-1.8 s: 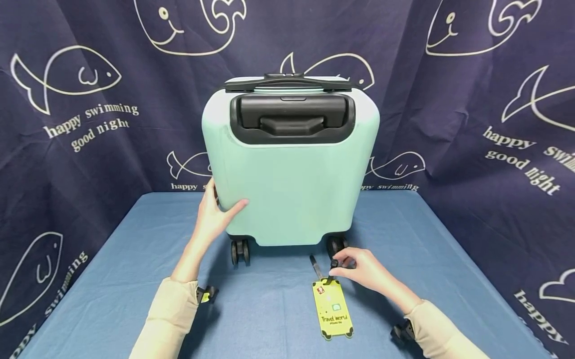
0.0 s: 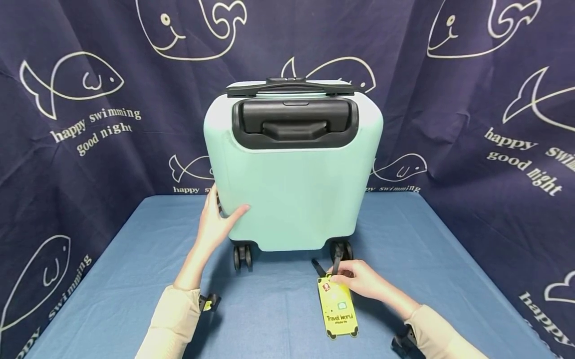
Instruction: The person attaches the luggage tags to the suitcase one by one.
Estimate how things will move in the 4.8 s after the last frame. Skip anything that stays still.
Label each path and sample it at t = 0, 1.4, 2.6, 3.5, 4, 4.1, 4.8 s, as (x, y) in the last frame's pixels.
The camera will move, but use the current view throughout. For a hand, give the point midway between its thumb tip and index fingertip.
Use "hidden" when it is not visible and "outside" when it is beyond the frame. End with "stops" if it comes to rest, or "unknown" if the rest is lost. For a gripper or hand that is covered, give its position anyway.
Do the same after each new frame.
yellow luggage tag with black strap: (338, 305) (350, 284) (353, 256) (350, 225) (352, 204) (353, 200) (361, 171)
right hand: (336, 280) (351, 261) (360, 232) (362, 198) (366, 176) (367, 172) (373, 136)

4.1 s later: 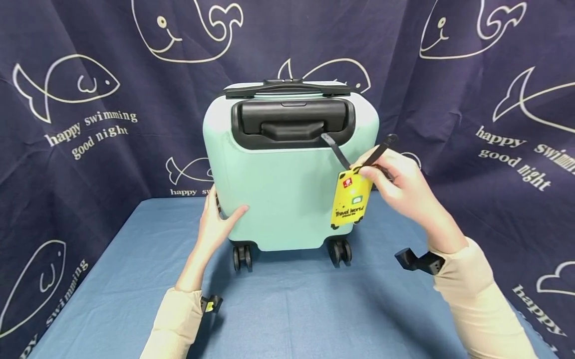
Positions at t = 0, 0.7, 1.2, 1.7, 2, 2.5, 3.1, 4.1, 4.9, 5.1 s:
yellow luggage tag with black strap: (351, 197) (359, 169) (357, 141) (344, 130) (338, 124) (327, 122) (326, 116) (320, 112) stops
left hand: (236, 193) (236, 193) (235, 193) (236, 192) (236, 192) (236, 192) (236, 193) (236, 194) (213, 175) (205, 160)
right hand: (364, 170) (370, 135) (362, 104) (342, 92) (337, 89) (325, 88) (324, 86) (310, 74) (307, 80) (306, 81)

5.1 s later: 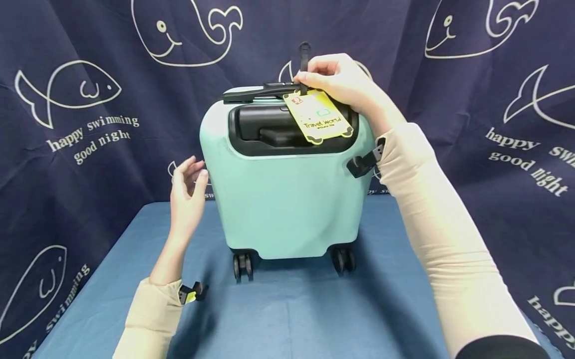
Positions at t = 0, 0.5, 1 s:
left hand: (204, 164) (202, 127) (214, 97)

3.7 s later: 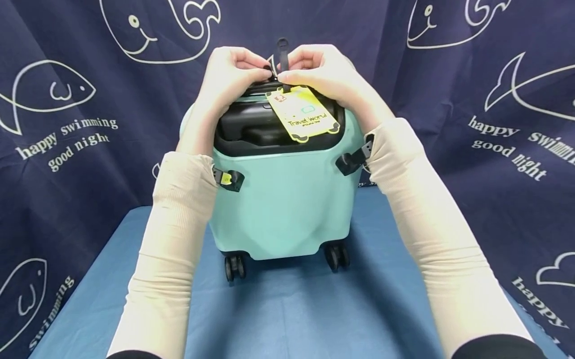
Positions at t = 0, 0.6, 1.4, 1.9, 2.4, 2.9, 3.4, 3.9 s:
right hand: (286, 75) (289, 70) (293, 64) (291, 64) (292, 59) (295, 55) (291, 57) (288, 60)

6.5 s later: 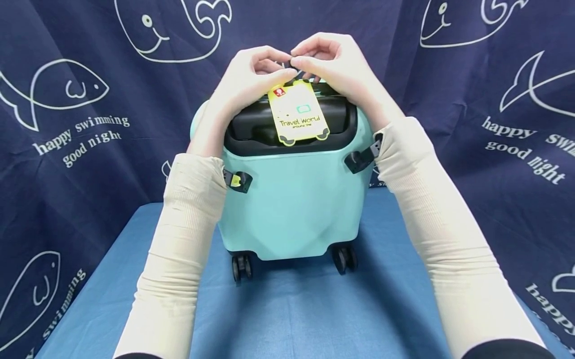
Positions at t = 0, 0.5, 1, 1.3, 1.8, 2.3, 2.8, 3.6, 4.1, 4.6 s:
right hand: (300, 59) (300, 60) (298, 63) (299, 64) (300, 62) (302, 61) (298, 63) (301, 63) (301, 54) (306, 50)

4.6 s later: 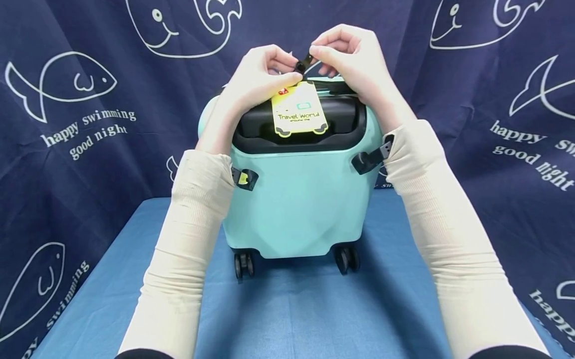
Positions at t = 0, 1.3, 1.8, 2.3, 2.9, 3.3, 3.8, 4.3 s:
right hand: (319, 48) (309, 63) (310, 64) (309, 63) (312, 66) (308, 64) (312, 68) (309, 64)

